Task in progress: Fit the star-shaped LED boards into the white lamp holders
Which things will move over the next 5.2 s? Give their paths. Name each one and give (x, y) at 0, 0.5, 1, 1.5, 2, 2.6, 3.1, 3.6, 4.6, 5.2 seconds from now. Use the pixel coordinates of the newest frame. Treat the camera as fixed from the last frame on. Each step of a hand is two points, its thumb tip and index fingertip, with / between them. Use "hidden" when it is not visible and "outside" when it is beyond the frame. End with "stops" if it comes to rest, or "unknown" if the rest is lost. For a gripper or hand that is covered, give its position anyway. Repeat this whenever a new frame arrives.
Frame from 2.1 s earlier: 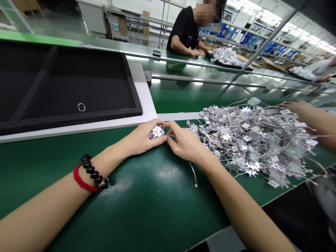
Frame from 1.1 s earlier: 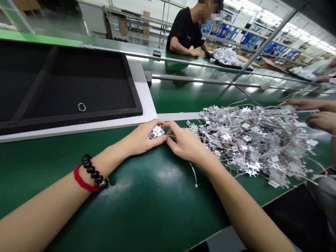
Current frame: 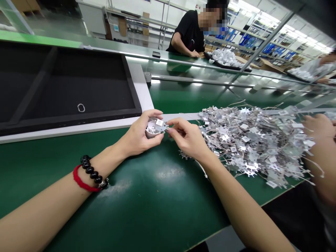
star-shaped LED board: (158, 125) (159, 124) (157, 129) (155, 131) (149, 125) (152, 125) stops
left hand: (161, 135)/(162, 114) (163, 137)/(162, 110) (162, 138)/(166, 120) (163, 138)/(164, 128) (164, 133)/(158, 123) (152, 122)/(159, 113) (155, 128)/(162, 113) (156, 126)/(162, 117) (155, 125)/(161, 114) (160, 127)/(163, 115)
right hand: (168, 130)/(165, 126) (168, 128)/(165, 129) (168, 131)/(160, 129) (168, 131)/(161, 132) (158, 144)/(156, 127) (156, 143)/(156, 129) (156, 143)/(156, 128) (156, 143)/(157, 125) (159, 140)/(159, 127) (158, 140)/(157, 127)

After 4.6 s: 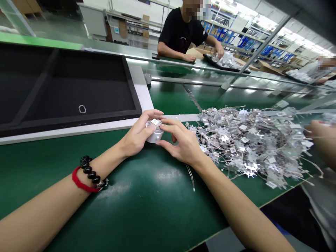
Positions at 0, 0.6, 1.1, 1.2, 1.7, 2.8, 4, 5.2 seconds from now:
star-shaped LED board: (155, 125) (154, 126) (154, 127) (155, 128) (155, 130) (157, 131) (157, 133) (155, 129)
left hand: (156, 126)/(162, 115) (160, 128)/(163, 116) (161, 131)/(163, 119) (161, 131)/(164, 120) (161, 134)/(166, 123) (165, 135)/(166, 128) (161, 140)/(166, 124) (163, 136)/(166, 111)
right hand: (159, 141)/(159, 128) (158, 141)/(158, 128) (159, 141)/(159, 129) (158, 141)/(158, 129) (157, 144)/(159, 133) (160, 139)/(159, 129) (168, 135)/(167, 140) (169, 131)/(165, 133)

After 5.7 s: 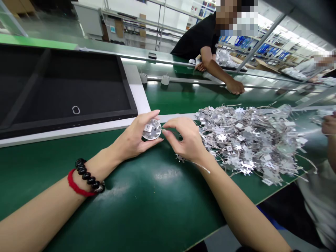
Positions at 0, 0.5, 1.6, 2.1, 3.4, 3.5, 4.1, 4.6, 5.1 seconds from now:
white round lamp holder: (152, 130) (159, 133) (161, 73) (171, 72) stops
star-shaped LED board: (151, 128) (158, 131) (161, 71) (171, 70) stops
white round lamp holder: (143, 78) (143, 78) (143, 78) (142, 78) (140, 171) (141, 169) (139, 169) (135, 168) (129, 166)
white round lamp holder: (165, 80) (165, 80) (165, 80) (130, 69) (164, 150) (169, 162) (166, 167) (161, 151) (161, 151)
left hand: (160, 139)/(159, 112) (160, 142)/(159, 110) (163, 142)/(160, 146) (159, 145)/(155, 147) (150, 179)/(158, 148) (148, 178)/(156, 149) (148, 178)/(148, 163) (139, 171)/(142, 163) (129, 177)/(141, 159)
right hand: (165, 131)/(163, 130) (157, 141)/(155, 124) (158, 68)/(161, 68) (140, 84)/(140, 76) (149, 171)/(149, 175) (155, 161)/(155, 168) (153, 166)/(156, 170) (137, 198)/(138, 207) (138, 194)/(141, 201)

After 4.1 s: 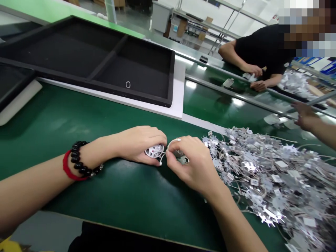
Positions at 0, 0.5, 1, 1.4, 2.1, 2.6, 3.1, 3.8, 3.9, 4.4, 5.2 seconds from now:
white round lamp holder: (155, 150) (152, 147) (148, 143) (150, 144) (153, 142) (150, 141) (149, 144) (149, 142) (149, 142) (148, 145) (150, 147)
white round lamp holder: (182, 157) (178, 141) stops
star-shaped LED board: hidden hidden hidden hidden (218, 126) (175, 141) (165, 148) (161, 141) (161, 141) (164, 150) (164, 150)
left hand: (158, 161)/(163, 149) (153, 152)/(158, 147) (145, 152)/(159, 143) (158, 153)/(163, 147) (164, 160)/(170, 130) (165, 160)/(171, 134) (165, 158)/(171, 142) (166, 156)/(172, 136) (165, 155)/(172, 134) (164, 162)/(172, 143) (164, 160)/(172, 146)
right hand: (169, 151)/(170, 156) (147, 169)/(146, 175) (148, 166)/(148, 174) (183, 156)/(177, 162) (227, 125)/(226, 131) (187, 140)/(184, 142) (179, 146)/(175, 150) (174, 149)/(170, 152) (173, 149)/(169, 152) (175, 148)/(171, 148) (175, 147)/(171, 148)

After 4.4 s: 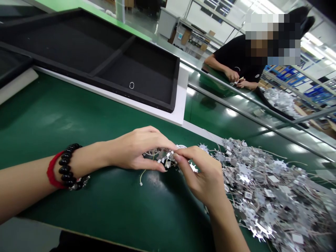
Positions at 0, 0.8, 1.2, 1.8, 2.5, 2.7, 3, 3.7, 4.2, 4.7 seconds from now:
left hand: (166, 170)/(177, 152) (166, 168)/(175, 154) (166, 167)/(175, 155) (164, 165)/(173, 155) (164, 163)/(173, 155) (165, 164)/(174, 154) (165, 163)/(175, 152) (165, 156)/(177, 147) (165, 158)/(177, 153) (165, 160)/(175, 152)

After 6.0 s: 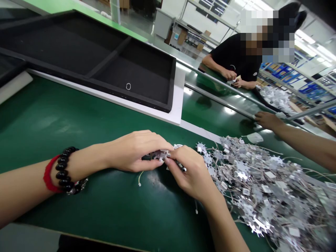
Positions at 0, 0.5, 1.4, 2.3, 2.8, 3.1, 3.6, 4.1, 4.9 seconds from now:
white round lamp holder: (151, 155) (151, 156) (150, 151) (150, 152) (147, 148) (148, 146) (153, 150) (152, 149) (151, 153)
star-shaped LED board: (163, 155) (162, 156) (165, 152) (163, 151) (156, 149) (161, 148) (166, 147) (160, 149) (155, 152)
left hand: (162, 161)/(172, 152) (162, 161)/(172, 153) (164, 159)/(172, 150) (164, 162)/(170, 148) (154, 160)/(166, 143) (146, 159)/(165, 138) (160, 167)/(171, 134) (156, 161)/(165, 140) (150, 165)/(158, 148)
right hand: (168, 159)/(168, 164) (168, 159)/(167, 164) (172, 156)/(167, 159) (168, 156)/(168, 158) (163, 155)/(163, 150) (166, 154)/(167, 153) (172, 154)/(172, 151) (167, 155)/(166, 152) (161, 159)/(160, 156)

